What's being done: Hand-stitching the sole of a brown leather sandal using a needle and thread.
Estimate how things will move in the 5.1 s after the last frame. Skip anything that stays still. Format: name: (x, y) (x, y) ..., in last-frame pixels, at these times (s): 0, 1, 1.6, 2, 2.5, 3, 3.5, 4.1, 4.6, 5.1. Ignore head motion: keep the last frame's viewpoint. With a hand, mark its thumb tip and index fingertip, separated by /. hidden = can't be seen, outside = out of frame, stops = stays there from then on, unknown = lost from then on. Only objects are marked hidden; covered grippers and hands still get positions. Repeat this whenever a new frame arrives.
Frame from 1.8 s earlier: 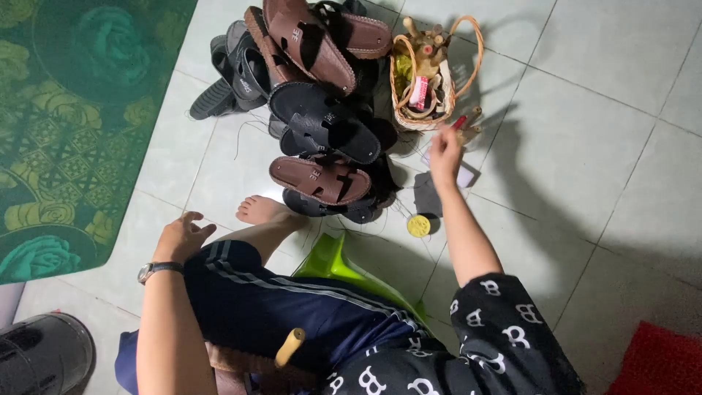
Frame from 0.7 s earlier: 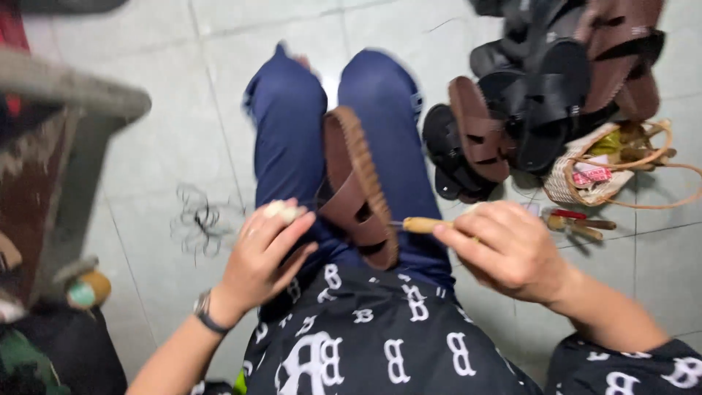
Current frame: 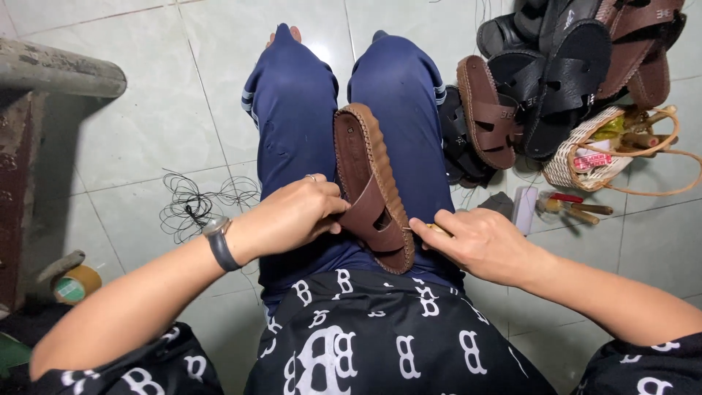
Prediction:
brown leather sandal: (373, 189) (412, 190) (406, 194) (414, 195) (409, 189) (408, 182) stops
wooden-handled stitching awl: (437, 229) (481, 231) (479, 238) (488, 235) (483, 229) (603, 191) (519, 240) (518, 250) (690, 134) (483, 223)
thin stitching thread: hidden hidden (405, 192) (411, 194) (439, 203) (472, 213) (361, 198) (359, 206) (355, 214) (367, 198)
left hand: (340, 232)/(338, 224) (398, 208)/(394, 216) (405, 224)/(413, 229) (393, 220)/(397, 228) (408, 219)/(407, 222) (386, 209)/(387, 214) (341, 192)/(346, 192) (336, 200)/(343, 201) (337, 212)/(337, 184) (358, 154)/(368, 178)
right hand: (430, 240)/(422, 225) (467, 237)/(449, 223) (458, 238)/(443, 224) (477, 238)/(457, 226) (459, 236)/(446, 221) (597, 210)/(548, 181) (489, 249)/(486, 232) (483, 260)/(482, 263) (650, 142)/(647, 120) (455, 213)/(429, 210)

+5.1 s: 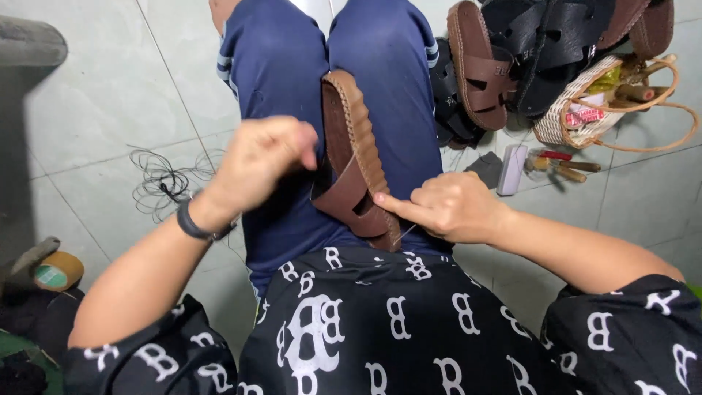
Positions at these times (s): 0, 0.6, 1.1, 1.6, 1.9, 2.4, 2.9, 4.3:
wooden-handled stitching awl: (426, 207) (429, 210) (417, 216) (415, 215) (416, 213) (458, 259) (592, 246) (423, 214)
thin stitching thread: (318, 181) (353, 168) (339, 191) (354, 177) (356, 179) (334, 161) (276, 164) (291, 178)
left hand: (313, 129)/(323, 158) (378, 241)/(374, 164) (322, 200)/(318, 203) (351, 195)/(355, 204) (355, 201)/(349, 207) (287, 159)/(327, 138) (110, 130)/(135, 87) (389, 243)/(382, 176)
right hand: (411, 203)/(383, 198) (429, 217)/(399, 202) (406, 222)/(403, 214) (410, 224)/(396, 205) (402, 222)/(394, 204) (437, 274)/(430, 277) (551, 235)/(593, 227) (420, 214)/(397, 201)

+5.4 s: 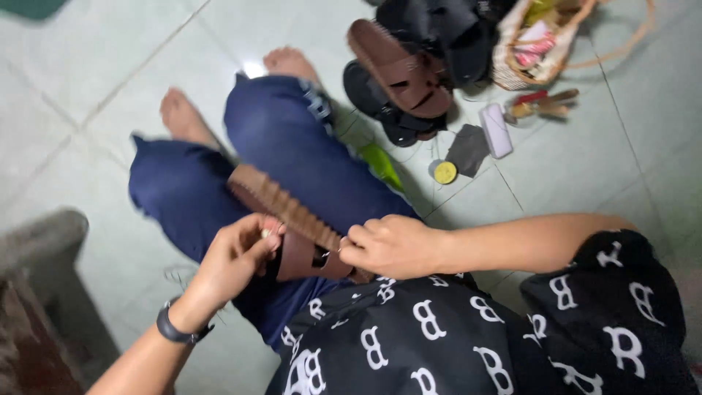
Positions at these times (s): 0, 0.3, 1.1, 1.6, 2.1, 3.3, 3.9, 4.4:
brown leather sandal: (294, 225) (289, 229) (297, 211) (297, 211) (297, 211) (282, 207) (285, 211) (307, 202)
wooden-handled stitching awl: (360, 244) (354, 245) (429, 217) (408, 254) hidden (357, 228) (355, 232) (361, 225)
thin stitching thread: hidden hidden hidden (252, 239) (237, 261) (282, 215) (280, 239) (309, 217)
left hand: (281, 239)/(284, 237) (287, 261)/(293, 271) (247, 226)/(261, 207) (231, 244)/(243, 234) (134, 261)/(118, 256) (330, 262)/(296, 207) (269, 237)/(278, 223) (309, 229)/(303, 239)
right hand: (359, 248)/(348, 242) (353, 244)/(345, 244) (426, 232)/(381, 224) (388, 270)/(386, 277) unknown

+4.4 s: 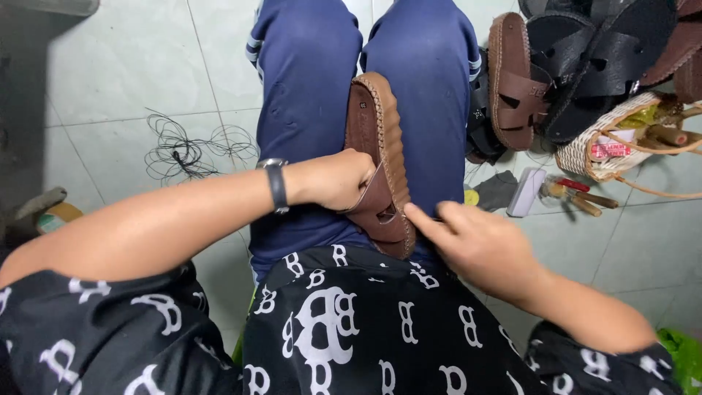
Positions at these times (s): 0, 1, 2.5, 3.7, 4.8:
wooden-handled stitching awl: (444, 223) (683, 239) (424, 217) (444, 219) hidden
thin stitching thread: (371, 181) (298, 188) (303, 173) (371, 183) (318, 194)
left hand: (363, 192)/(353, 198) (217, 151)/(201, 89) (396, 240)/(398, 171) (354, 195)/(356, 205) (236, 162)/(246, 125)
right hand: (442, 231)/(416, 209) (622, 255)/(664, 227) (417, 223)/(407, 214) (437, 227)/(411, 207) unknown

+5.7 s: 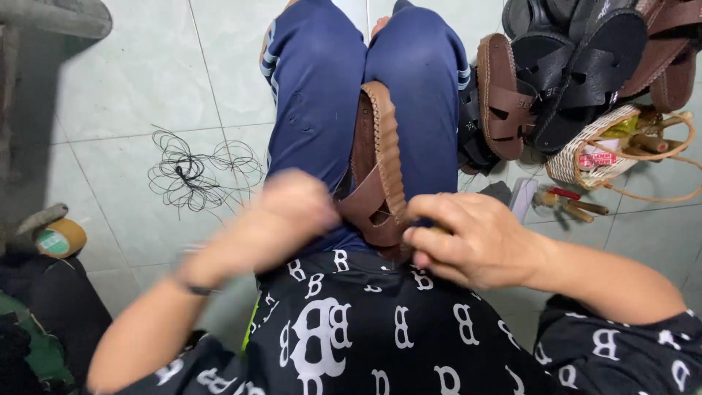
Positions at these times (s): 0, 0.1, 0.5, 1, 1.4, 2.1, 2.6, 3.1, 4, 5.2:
wooden-handled stitching awl: (437, 228) (442, 209) (440, 208) (420, 213) (420, 211) (438, 212) (429, 210) (424, 209) (451, 229) (599, 267)
thin stitching thread: (338, 201) (288, 182) (293, 213) (366, 213) (362, 213) (308, 214) (310, 212) (309, 207) (405, 232) (478, 227)
left hand: (311, 211)/(322, 209) (184, 162)/(185, 152) (395, 248)/(378, 208) (380, 231)/(369, 207) (367, 216)/(375, 208) (364, 224)/(354, 205) (376, 223)/(370, 201) (384, 214)/(374, 193) (377, 255)/(371, 178) (337, 214)/(331, 212)
right hand: (415, 262)/(401, 231) (430, 228)/(417, 214) (441, 214)/(412, 200) (418, 215)/(406, 209) (415, 216)/(403, 205) (422, 216)/(389, 205) (423, 218)/(401, 205) (424, 215)/(406, 200) (420, 234)/(408, 236) (674, 265)/(667, 262)

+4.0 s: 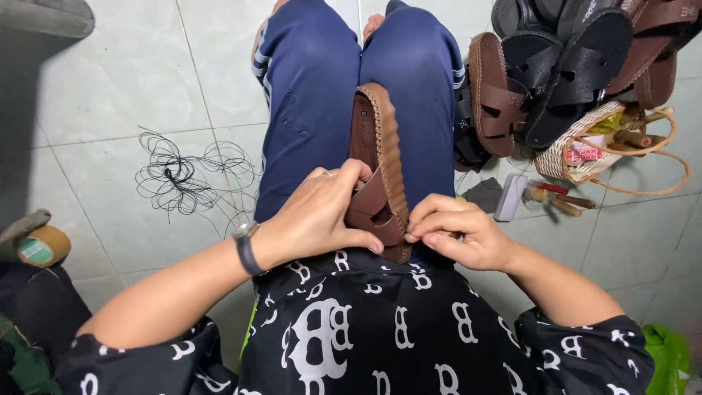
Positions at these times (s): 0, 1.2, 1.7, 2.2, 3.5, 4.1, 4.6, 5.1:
wooden-handled stitching awl: (452, 228) (596, 260) (668, 215) (462, 210) (440, 209) (432, 205) (422, 206) (419, 206)
thin stitching thread: (406, 233) (479, 226) (441, 209) (410, 219) (287, 201) (357, 205) (359, 202) (367, 205)
left hand: (379, 256)/(370, 180) (338, 218)/(332, 215) (324, 210)/(325, 208) (265, 230)/(272, 231) (242, 184)/(247, 187) (375, 186)/(382, 169) (369, 187)/(382, 159) (377, 225)/(370, 225)
right hand: (421, 234)/(410, 236) (668, 256)/(661, 254) (684, 199)/(692, 193) (438, 219)/(424, 212) (426, 226)/(412, 213) (428, 211)/(401, 195) (408, 211)/(379, 196) (403, 213)/(380, 196)

